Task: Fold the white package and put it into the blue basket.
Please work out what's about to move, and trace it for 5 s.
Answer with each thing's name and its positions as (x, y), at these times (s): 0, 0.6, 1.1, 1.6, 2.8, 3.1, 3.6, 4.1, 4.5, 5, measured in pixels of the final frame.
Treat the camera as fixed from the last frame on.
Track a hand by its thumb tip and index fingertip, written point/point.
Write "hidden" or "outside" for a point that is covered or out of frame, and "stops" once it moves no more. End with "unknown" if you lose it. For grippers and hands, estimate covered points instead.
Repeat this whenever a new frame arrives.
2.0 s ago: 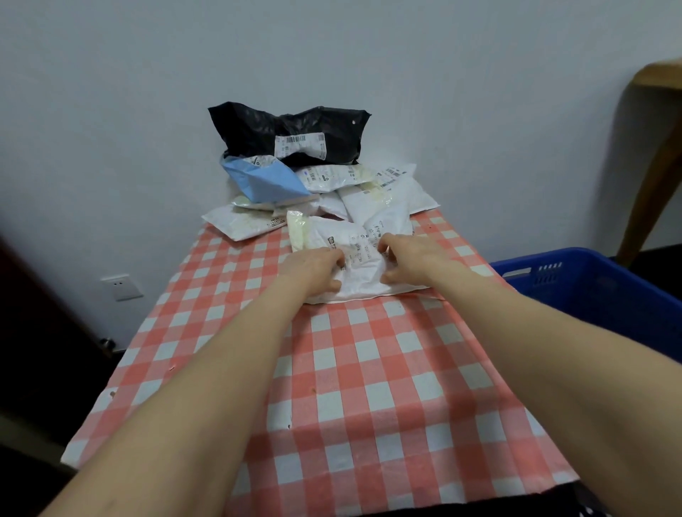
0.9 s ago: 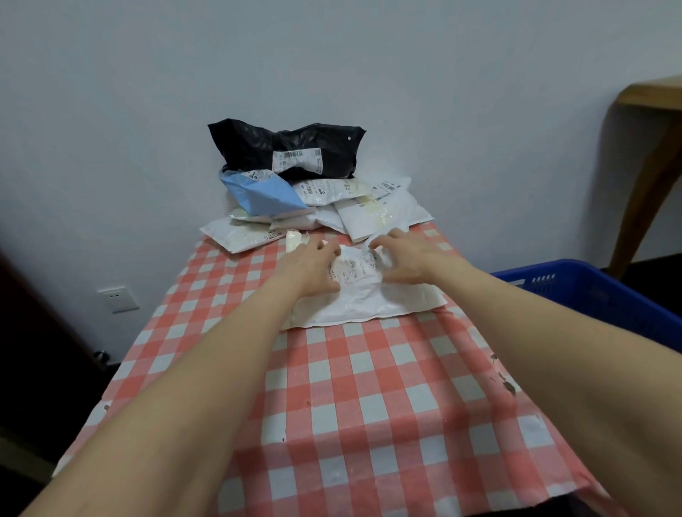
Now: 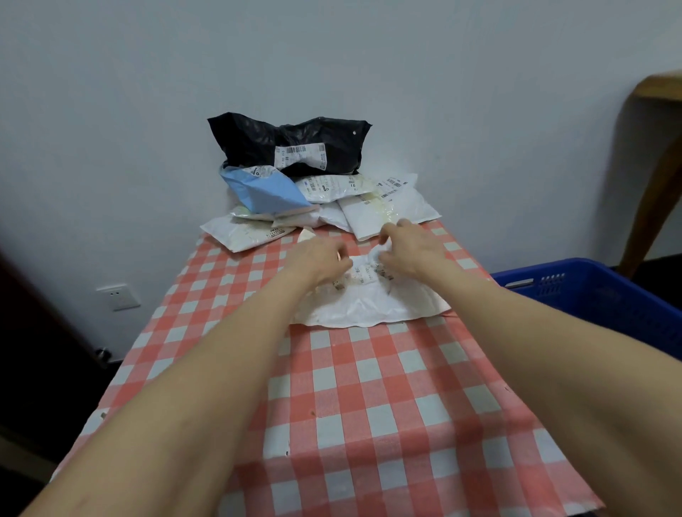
left hand: (346, 255)/(345, 254) (339, 271)/(336, 264) (335, 254)/(340, 238) (334, 271)/(341, 262) (341, 285)/(338, 274) (339, 277)/(337, 277) (336, 303)/(340, 281) (331, 295)/(339, 293) (335, 296)/(338, 277) (337, 316)/(340, 307)
right hand: (385, 249)/(381, 240) (390, 264)/(386, 259) (384, 245)/(373, 234) (375, 263)/(373, 261) (381, 278)/(382, 274) (379, 274)/(376, 269) (379, 299)/(373, 275) (385, 301)/(382, 291) (377, 298)/(377, 272) (393, 311)/(388, 306)

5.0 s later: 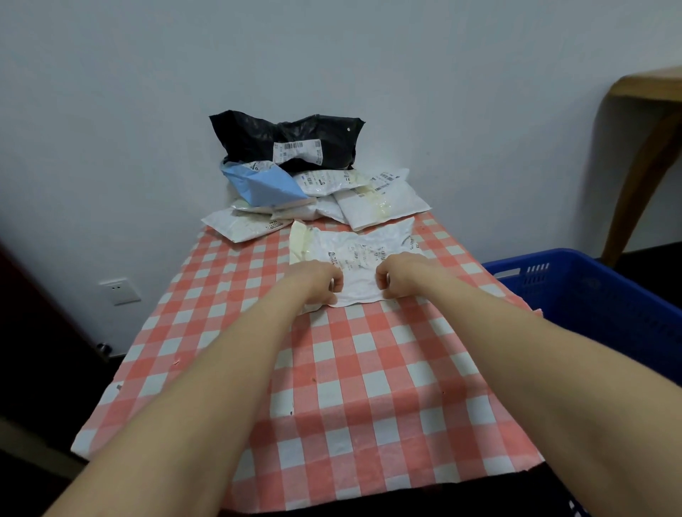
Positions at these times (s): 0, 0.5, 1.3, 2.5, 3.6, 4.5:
white package with yellowish tape: (357, 263) (355, 279) (362, 287) (370, 293) (375, 293) (377, 285)
left hand: (334, 298)/(338, 289) (372, 269)/(371, 268) (348, 243)/(336, 220) (348, 250)/(352, 244) (358, 281)/(354, 268) (352, 287)/(354, 283)
right hand: (386, 292)/(381, 287) (386, 225)/(395, 218) (403, 237)/(400, 220) (383, 252)/(377, 250) (370, 276)/(376, 260) (375, 297)/(386, 288)

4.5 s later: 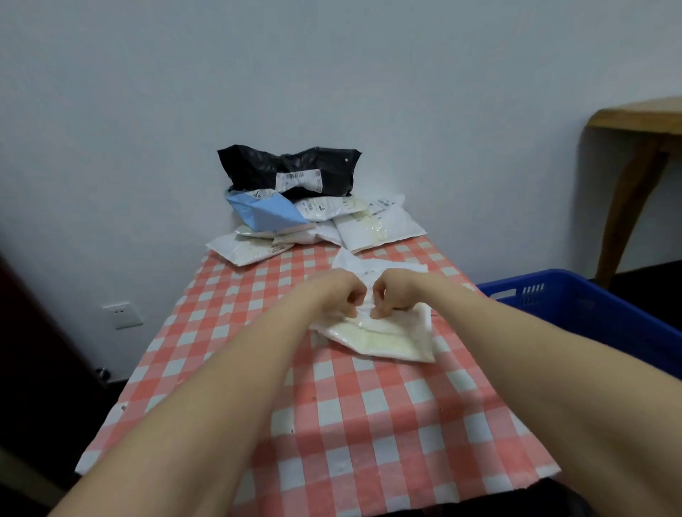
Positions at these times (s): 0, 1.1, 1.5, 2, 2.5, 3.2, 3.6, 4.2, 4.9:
white package with yellowish tape: (375, 306) (354, 291) (355, 286) (346, 295) (347, 294) (350, 297) (352, 298) (349, 296) (343, 296)
left hand: (351, 308)/(353, 304) (298, 274)/(289, 273) (287, 265)/(288, 249) (319, 260)/(319, 244) (322, 280)/(323, 266) (325, 283)/(324, 270) (325, 281)/(324, 268) (364, 270)/(364, 255) (363, 277)/(364, 265)
right hand: (373, 317)/(383, 308) (394, 260)/(402, 260) (402, 250)/(408, 254) (336, 262)/(337, 242) (328, 283)/(328, 266) (328, 286)/(330, 270) (350, 266)/(352, 252) (369, 271)/(373, 254) (367, 276)/(375, 262)

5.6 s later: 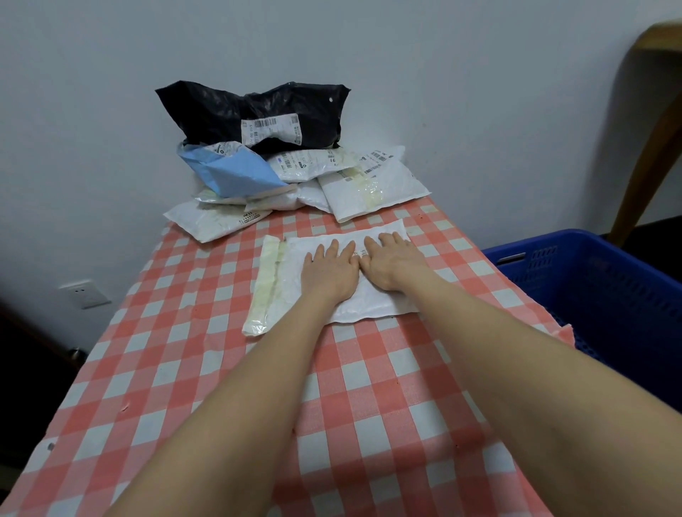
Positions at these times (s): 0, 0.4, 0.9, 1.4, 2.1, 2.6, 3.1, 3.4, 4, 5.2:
left hand: (351, 254)/(349, 239) (299, 244)/(288, 218) (308, 264)/(308, 244) (309, 264)/(308, 246) (356, 252)/(355, 234) (356, 255)/(353, 239) (355, 255)/(349, 239) (329, 248)/(321, 231) (334, 261)/(332, 244) (332, 263)/(325, 249)
right hand: (363, 251)/(369, 235) (331, 242)/(332, 215) (317, 266)/(317, 245) (320, 264)/(318, 247) (365, 251)/(369, 230) (365, 253)/(370, 234) (364, 250)/(387, 229) (347, 247)/(357, 223) (347, 255)/(356, 231) (348, 270)/(355, 249)

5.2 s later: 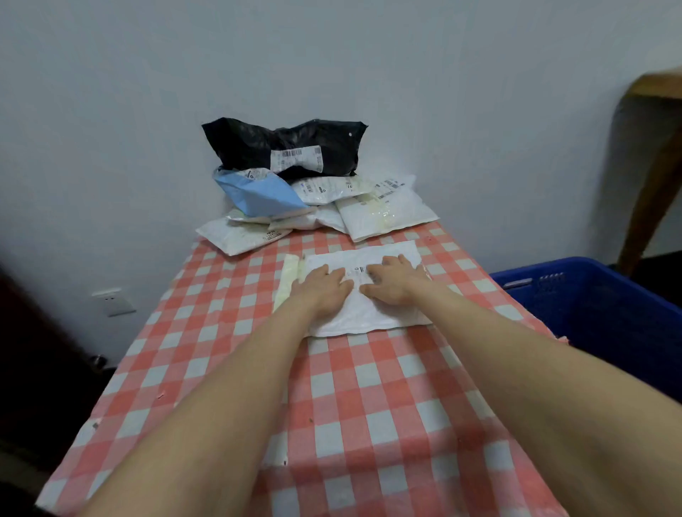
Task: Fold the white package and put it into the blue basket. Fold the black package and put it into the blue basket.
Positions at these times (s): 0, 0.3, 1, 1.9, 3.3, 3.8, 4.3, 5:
white package with yellowish tape: (355, 290) (363, 290) (380, 285) (481, 239) (567, 302) (554, 323) (543, 341) (550, 328)
left hand: (347, 277)/(341, 264) (318, 272)/(301, 263) (299, 267)/(286, 257) (392, 213)/(386, 205) unknown
right hand: (361, 284)/(368, 265) (404, 267)/(413, 245) (438, 265)/(438, 259) (517, 246)/(516, 254) (556, 326)/(564, 334) unknown

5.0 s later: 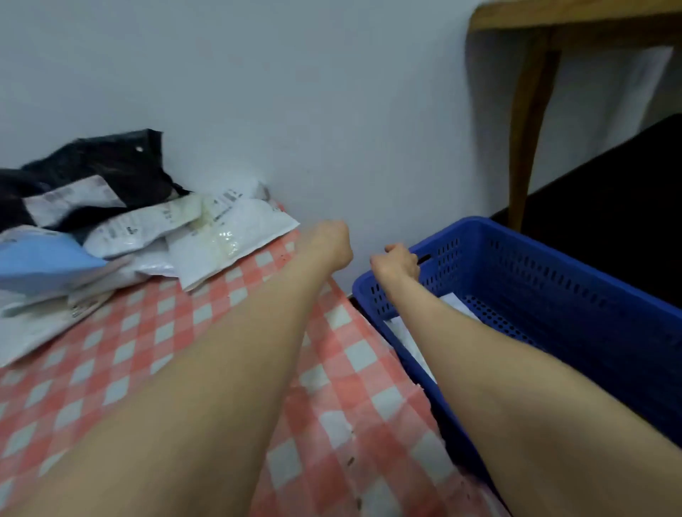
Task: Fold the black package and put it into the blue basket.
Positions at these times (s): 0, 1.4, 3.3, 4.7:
black plastic package: (80, 187) (80, 187) (184, 333) (180, 335)
left hand: (334, 242)/(338, 231) (42, 217)/(35, 190) (104, 325)/(103, 311) (118, 417)/(132, 406)
right hand: (381, 258)/(389, 248) (122, 208)/(145, 184) (279, 247)/(271, 247) (212, 381)/(211, 374)

